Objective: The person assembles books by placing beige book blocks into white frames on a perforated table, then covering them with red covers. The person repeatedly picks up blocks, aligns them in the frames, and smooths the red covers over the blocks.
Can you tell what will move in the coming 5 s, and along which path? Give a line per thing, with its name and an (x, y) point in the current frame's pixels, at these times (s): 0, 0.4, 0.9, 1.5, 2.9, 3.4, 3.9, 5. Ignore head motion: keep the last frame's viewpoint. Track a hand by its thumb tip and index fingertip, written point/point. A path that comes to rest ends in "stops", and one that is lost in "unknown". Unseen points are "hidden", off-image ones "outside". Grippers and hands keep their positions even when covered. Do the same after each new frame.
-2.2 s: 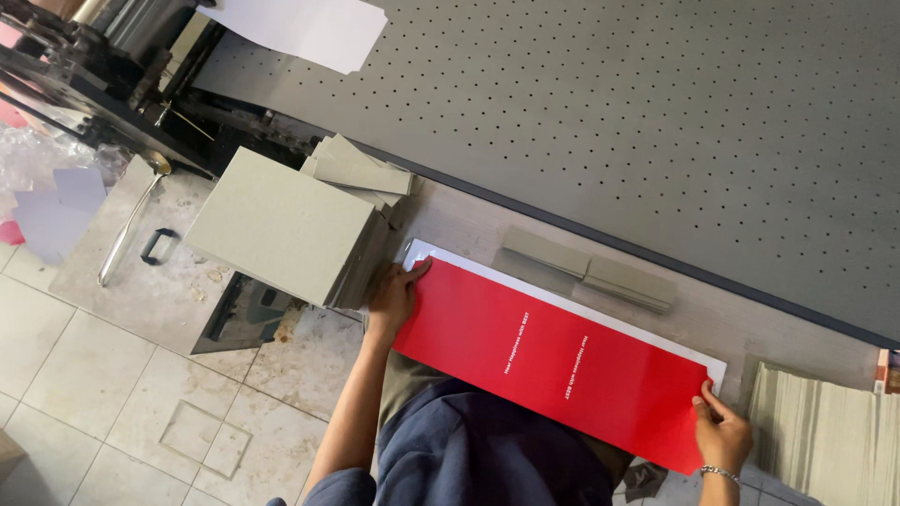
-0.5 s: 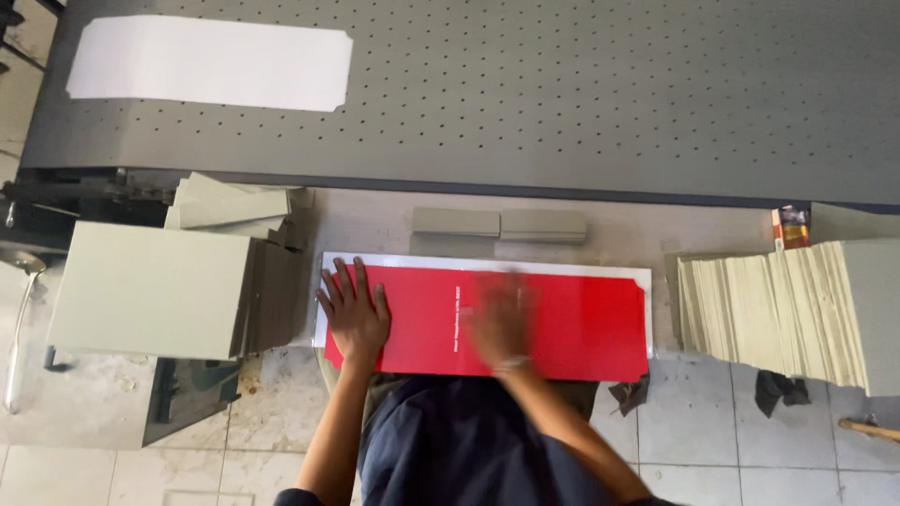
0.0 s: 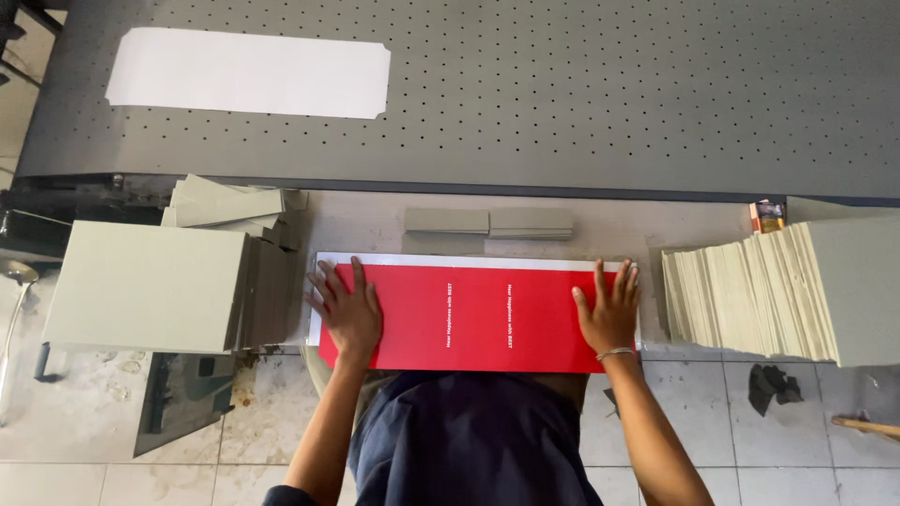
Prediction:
red cover sheet: (478, 318) (482, 324) (487, 271) (509, 177) outside outside outside hidden
large beige cardboard panel: (861, 288) (861, 288) (861, 288) (861, 288) (861, 288) (811, 314) (577, 332) (573, 324)
left hand: (383, 290)/(361, 261) (462, 360)/(487, 350) (326, 276)/(329, 268) (340, 172)/(341, 190) unknown
right hand: (570, 292)/(592, 260) (505, 358)/(483, 334) (636, 283)/(646, 275) (655, 154)/(674, 167) outside (731, 425)/(833, 328) (587, 360)/(556, 342) (553, 365)/(537, 327)

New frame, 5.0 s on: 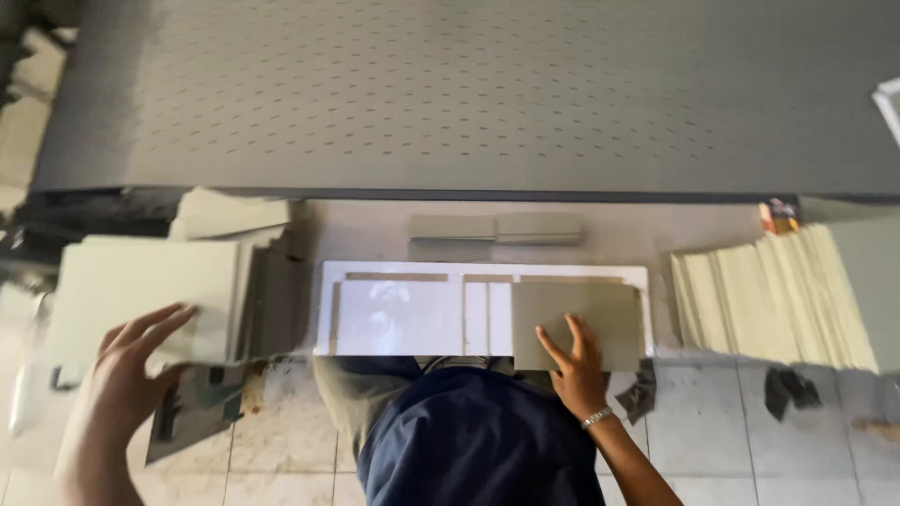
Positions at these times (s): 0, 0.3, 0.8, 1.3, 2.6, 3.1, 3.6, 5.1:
large beige cardboard panel: (143, 301) (98, 314) (377, 332) (390, 322) stops
narrow cardboard spine strip: (453, 226) (453, 226) (453, 226) (453, 226) (465, 318) (470, 315) (469, 316) (468, 330)
narrow cardboard spine strip: (539, 225) (539, 225) (539, 225) (539, 225) (497, 315) (495, 315) (494, 316) (494, 329)
left hand: (181, 375)/(191, 309) (146, 346)/(155, 307) (414, 374)/(432, 356) (417, 364)/(440, 349) (477, 354)/(476, 317) (478, 343)/(478, 306) (474, 331)/(480, 305) (387, 314)/(377, 294)
right hand: (557, 368)/(539, 330) (544, 369)/(533, 330) (517, 361)/(528, 307) (520, 355)/(536, 310) (490, 346)/(501, 318) (489, 343)/(501, 314) (489, 327)/(501, 307) (532, 303)/(584, 264)

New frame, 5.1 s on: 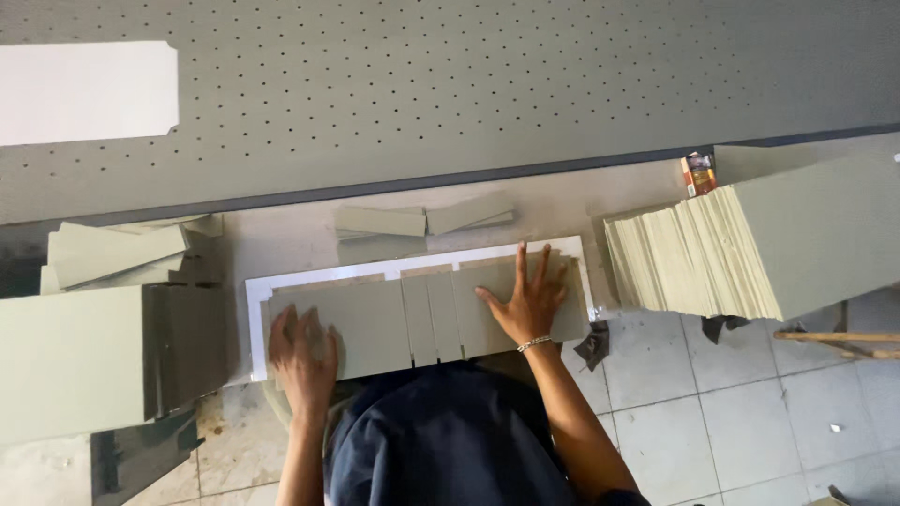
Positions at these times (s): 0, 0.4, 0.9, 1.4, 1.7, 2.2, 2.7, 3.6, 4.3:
red cover sheet: (77, 93) (77, 93) (77, 93) (77, 93) (119, 79) (200, 273) (601, 262) (449, 334) (446, 328)
left hand: (326, 329)/(311, 310) (326, 325)/(269, 311) (330, 312)/(281, 280) (328, 314)/(281, 280) (327, 305)/(284, 278) (340, 261)/(274, 219) (282, 278)/(272, 265) (222, 331)/(242, 297) (230, 331)/(249, 296)
right hand: (478, 290)/(524, 244) (491, 298)/(548, 244) (458, 221)/(510, 176) (321, 162)/(305, 110) (331, 147)/(301, 119) (370, 287)/(352, 292) (819, 101)/(842, 123) (577, 287)/(572, 267) (575, 288)/(570, 268)

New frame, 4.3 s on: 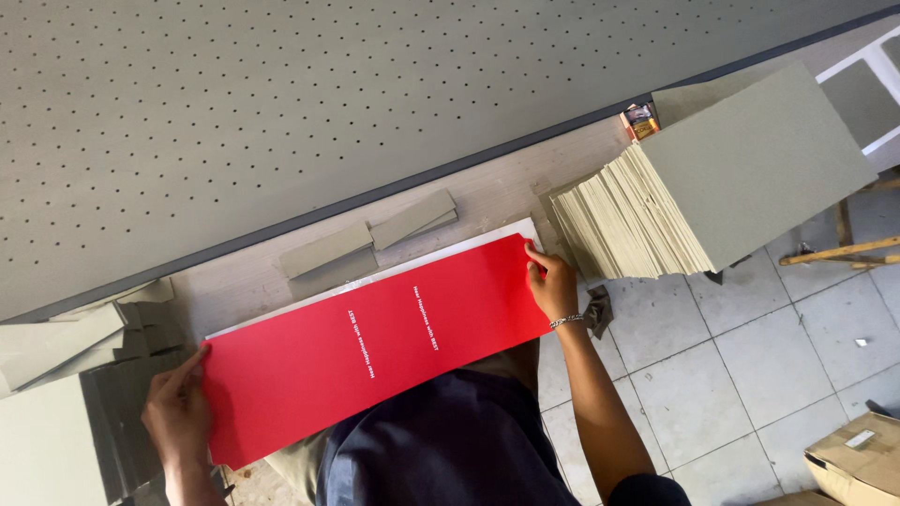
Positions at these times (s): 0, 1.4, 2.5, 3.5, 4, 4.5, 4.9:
red cover sheet: (382, 339) (342, 365) (311, 365) (339, 349) (325, 365) (354, 368) (344, 373)
left hand: (188, 385)/(199, 348) (225, 379)/(231, 346) (230, 360)/(225, 349) (274, 348)/(233, 327) (263, 357)/(228, 336) (395, 388)/(405, 361) (378, 382)/(395, 361)
right hand: (533, 263)/(525, 244) (533, 256)/(532, 245) (490, 258)/(498, 232) (472, 252)/(497, 213) (375, 320)/(363, 280) (428, 381)/(403, 347) (438, 344)/(398, 343)

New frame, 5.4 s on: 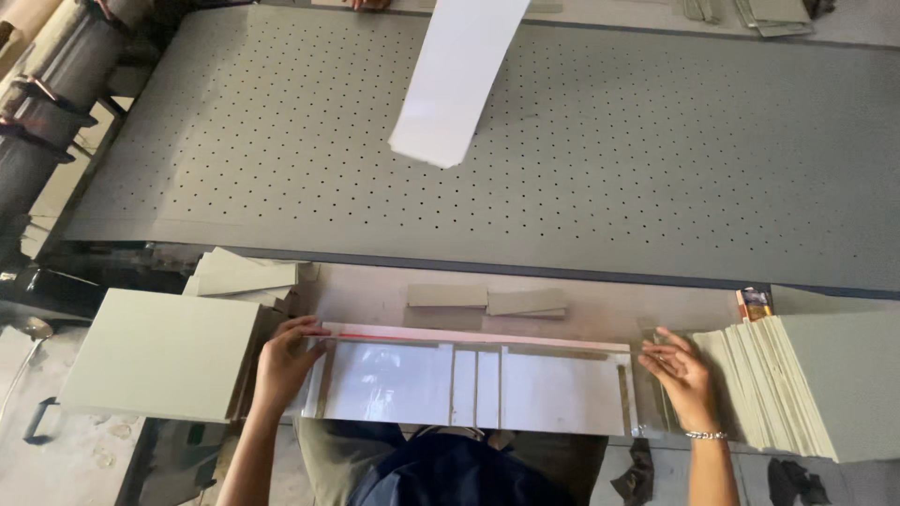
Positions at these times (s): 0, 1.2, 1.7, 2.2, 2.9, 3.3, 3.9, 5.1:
red cover sheet: (478, 342) (698, 195) stops
large beige cardboard panel: (847, 382) (847, 382) (847, 382) (844, 415) (561, 400) (567, 410) (564, 402) (563, 402)
large beige cardboard panel: (159, 354) (159, 354) (159, 354) (159, 354) (159, 354) (159, 354) (159, 354) (350, 366)
left hand: (327, 348)/(327, 334) (416, 328)/(413, 306) unknown
right hand: (642, 360)/(647, 351) (584, 268)/(595, 246) (810, 451)/(808, 450) (874, 493)/(833, 448) (550, 439)/(525, 418) (558, 445)/(535, 421) (549, 439)/(529, 413) (530, 450)/(523, 413)

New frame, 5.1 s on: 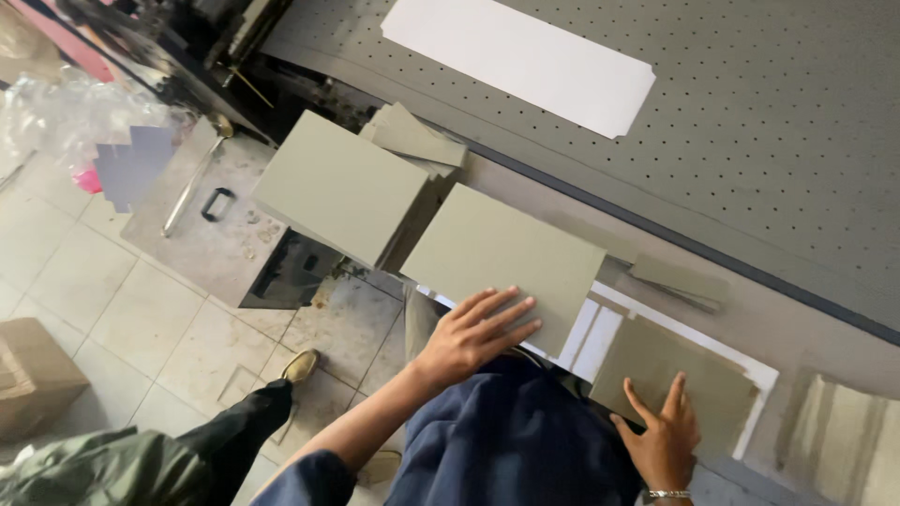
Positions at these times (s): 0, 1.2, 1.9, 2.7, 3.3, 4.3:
red cover sheet: (517, 56) (517, 56) (517, 56) (517, 56) (517, 56) outside
large beige cardboard panel: (503, 267) (502, 298) stops
narrow cardboard spine strip: (596, 237) (596, 237) (583, 302) (574, 326) (571, 336) (571, 336)
narrow cardboard spine strip: (679, 280) (679, 280) (634, 324) (598, 339) (596, 348) (596, 348)
left hand: (509, 335)/(539, 322) (574, 301)/(578, 279) (567, 326)/(590, 287) (571, 357)/(572, 326) (571, 351)/(579, 309) (578, 328)/(588, 306)
right hand: (615, 416)/(625, 381) (662, 315)/(669, 301) (623, 346)/(645, 317) (578, 359)/(599, 334) (586, 353)/(611, 318) (727, 199)/(801, 166)

